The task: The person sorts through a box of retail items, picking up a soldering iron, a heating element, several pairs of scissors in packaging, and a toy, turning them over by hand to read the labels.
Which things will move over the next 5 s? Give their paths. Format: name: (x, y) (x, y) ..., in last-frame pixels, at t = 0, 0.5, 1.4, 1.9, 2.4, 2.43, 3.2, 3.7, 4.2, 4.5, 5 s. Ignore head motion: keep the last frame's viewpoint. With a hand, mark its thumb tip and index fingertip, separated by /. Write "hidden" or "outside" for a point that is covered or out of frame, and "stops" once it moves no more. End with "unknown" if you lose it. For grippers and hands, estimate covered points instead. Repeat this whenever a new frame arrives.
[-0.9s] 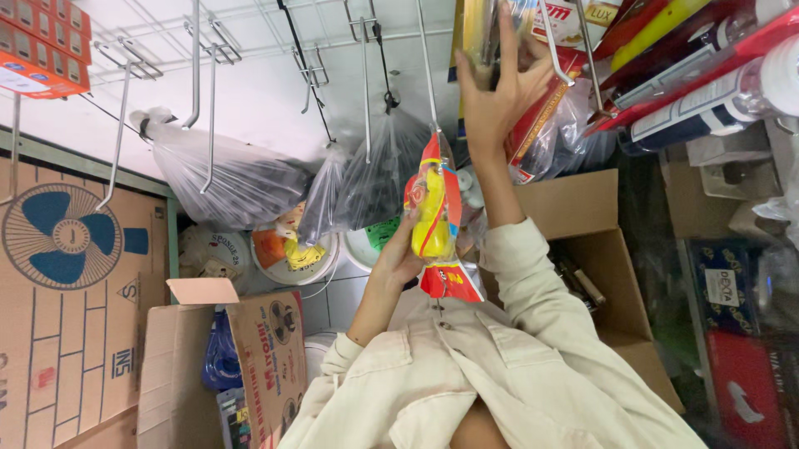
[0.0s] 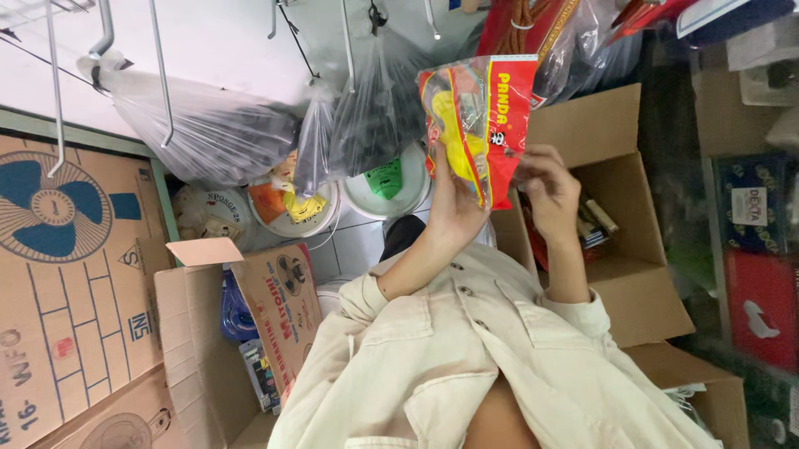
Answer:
red Panda packet with yellow item: (474, 127) (481, 151) (495, 151) (488, 159) (493, 137) (491, 139) (525, 120) (508, 125) (515, 136) (513, 139) (500, 147)
left hand: (439, 144)/(474, 131) (438, 170)/(464, 153) (484, 147)/(484, 130) (490, 109)/(491, 114) (470, 97)/(491, 89) (470, 99)/(490, 88) (437, 101)/(454, 93) (440, 113)/(453, 104) (476, 146)/(489, 141) (457, 144)/(472, 136) (469, 144)/(495, 129)
right hand: (523, 176)/(520, 161) (507, 160)/(504, 149) (532, 45)/(530, 66) (492, 84)/(490, 43) (532, 139)/(532, 120) (530, 141)/(533, 119) (518, 142)/(519, 155) (585, 173)/(584, 105) (540, 166)/(554, 150) (568, 166)/(578, 167) (506, 191)/(537, 173)

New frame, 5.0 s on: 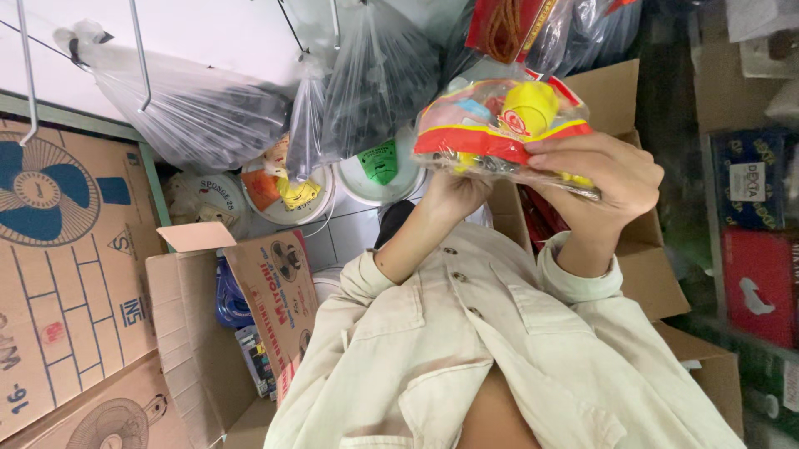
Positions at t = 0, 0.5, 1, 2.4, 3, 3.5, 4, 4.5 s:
red Panda packet with yellow item: (503, 127) (503, 133) (542, 95) (476, 185) (509, 196) (756, 167) outside outside
left hand: (470, 125)/(497, 109) (480, 130)/(502, 117) (448, 134)/(470, 120) (457, 155)/(487, 151) (528, 155)/(542, 141) outside unknown
right hand: (509, 171)/(542, 152) (502, 172)/(544, 155) (615, 99)/(586, 85) (436, 252)/(423, 240) (563, 177)/(566, 160) outside unknown

